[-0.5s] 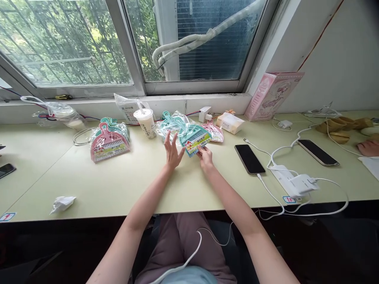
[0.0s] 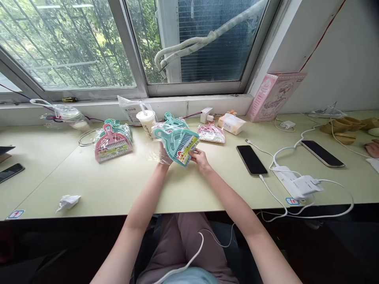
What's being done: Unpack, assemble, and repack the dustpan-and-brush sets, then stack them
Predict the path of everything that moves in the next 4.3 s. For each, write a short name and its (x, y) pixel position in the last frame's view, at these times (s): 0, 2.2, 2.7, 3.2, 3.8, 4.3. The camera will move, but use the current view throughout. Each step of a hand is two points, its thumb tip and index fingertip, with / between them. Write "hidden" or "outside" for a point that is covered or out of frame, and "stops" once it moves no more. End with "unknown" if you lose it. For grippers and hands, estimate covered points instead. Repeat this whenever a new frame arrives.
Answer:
teal dustpan-and-brush set in clear wrapper: (179, 144) (167, 161) (195, 135) (193, 135) (194, 138) (194, 138)
right hand: (188, 151)/(189, 149) (176, 162)/(176, 159) (197, 144)/(199, 144) (196, 146)/(198, 146) (205, 145)/(204, 144) (205, 141)/(204, 142)

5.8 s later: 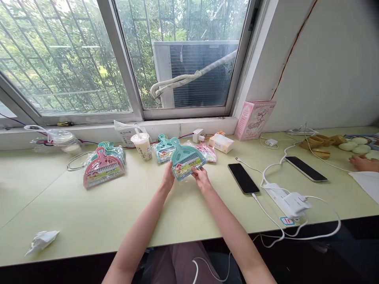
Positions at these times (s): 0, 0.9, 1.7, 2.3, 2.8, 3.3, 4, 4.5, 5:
teal dustpan-and-brush set in clear wrapper: (187, 160) (188, 160) (191, 162) (189, 161) (188, 161) (169, 162) (171, 165) (174, 166) (184, 162)
left hand: (173, 161)/(177, 158) (183, 168)/(180, 160) (187, 171)/(182, 162) (187, 170)/(183, 164) (184, 170)/(181, 164) (163, 169)/(164, 162) (165, 174)/(166, 167) (170, 174)/(170, 170) (178, 173)/(179, 167)
right hand: (191, 166)/(195, 164) (194, 170)/(197, 165) (196, 166)/(197, 165) (197, 163)/(197, 164) (198, 161)/(196, 164) (189, 170)/(187, 156) (186, 170)/(181, 169) (190, 166)/(185, 166) (197, 162)/(194, 162)

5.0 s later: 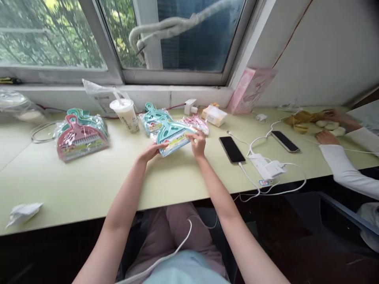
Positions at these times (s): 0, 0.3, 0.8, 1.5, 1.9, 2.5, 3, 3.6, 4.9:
teal dustpan-and-brush set in clear wrapper: (174, 136) (173, 139) (179, 135) (181, 131) (176, 130) (170, 134) (80, 149) (72, 144) (72, 143)
left hand: (168, 146)/(169, 140) (169, 147)/(169, 141) (170, 141)/(168, 133) (171, 140)/(173, 139) (167, 139)/(161, 129) unknown
right hand: (189, 135)/(185, 135) (188, 137)/(189, 129) (193, 137)/(191, 136) (193, 136)/(193, 134) (190, 137)/(192, 135) (182, 141)/(182, 137) (167, 150)/(163, 148) (169, 151)/(166, 148) (165, 121)/(167, 117)

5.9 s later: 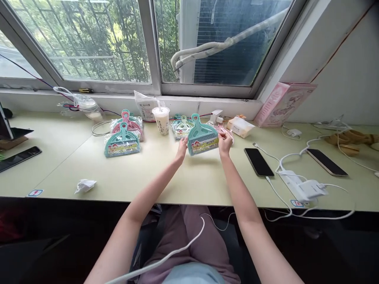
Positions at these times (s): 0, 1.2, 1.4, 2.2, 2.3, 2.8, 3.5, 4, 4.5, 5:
teal dustpan: (202, 137) (188, 137) (189, 138) (197, 138) (197, 139) (196, 141) (207, 141) (206, 138) (202, 149) (205, 156)
teal hand brush with blue bristles: (202, 136) (188, 136) (189, 137) (197, 138) (197, 139) (195, 141) (207, 140) (206, 137) (202, 149) (203, 155)
colorful paper label card: (204, 145) (192, 142) (194, 142) (202, 144) (202, 145) (202, 146) (214, 144) (212, 141) (225, 148) (229, 145)
clear plastic bag: (202, 139) (188, 138) (189, 139) (196, 140) (195, 140) (187, 141) (173, 154) (162, 148) stops
left hand: (186, 139)/(187, 138) (178, 138)/(177, 137) (179, 138)/(178, 136) unknown
right hand: (219, 135)/(217, 135) (195, 151)/(194, 151) (198, 146)/(197, 148) (204, 144)/(205, 147) (204, 145)/(205, 146) (204, 145)/(205, 145) (216, 142)/(216, 142) (214, 141)/(214, 142) (230, 147)/(231, 144) (197, 149)/(199, 146)

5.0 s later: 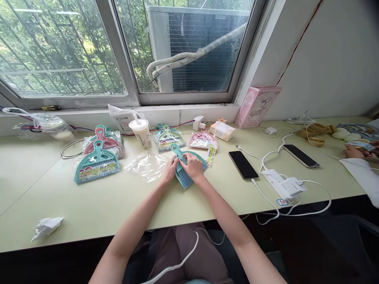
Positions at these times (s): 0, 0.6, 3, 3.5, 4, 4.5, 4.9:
teal dustpan: (189, 170) (192, 170) (180, 167) (187, 167) stops
right hand: (181, 161)/(183, 157) (184, 160)/(186, 160) (194, 159)/(193, 157) (188, 155)/(188, 153) stops

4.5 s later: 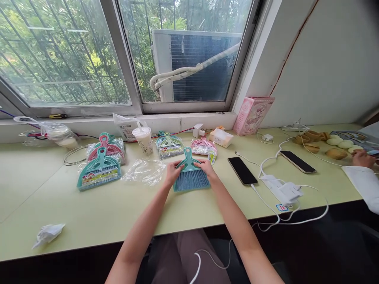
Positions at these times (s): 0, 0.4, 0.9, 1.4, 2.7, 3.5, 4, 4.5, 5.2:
teal dustpan: (191, 174) (190, 173) (194, 174) (193, 173) (182, 159) (185, 158) (184, 158) (183, 157) (187, 156)
teal hand brush with blue bristles: (191, 174) (190, 170) (194, 171) (193, 170) (182, 159) (184, 157) (183, 157) (182, 156) (186, 154)
colorful paper label card: (212, 158) (212, 158) (212, 158) (212, 158) (208, 169) (190, 165) (188, 162) (188, 163) (192, 160)
left hand: (185, 164)/(186, 162) (184, 162)/(185, 159) (189, 164)/(189, 160) (189, 164)/(189, 160) (179, 160)/(173, 154) (186, 166)/(175, 153) (184, 165)/(176, 154) (183, 163)/(176, 153) (176, 156)/(170, 149)
right hand: (191, 162)/(192, 160) (191, 161)/(191, 158) (192, 160)/(192, 160) (192, 160)/(193, 158) (207, 170)/(208, 163) (189, 162)/(194, 166) (192, 159)/(193, 160) stops

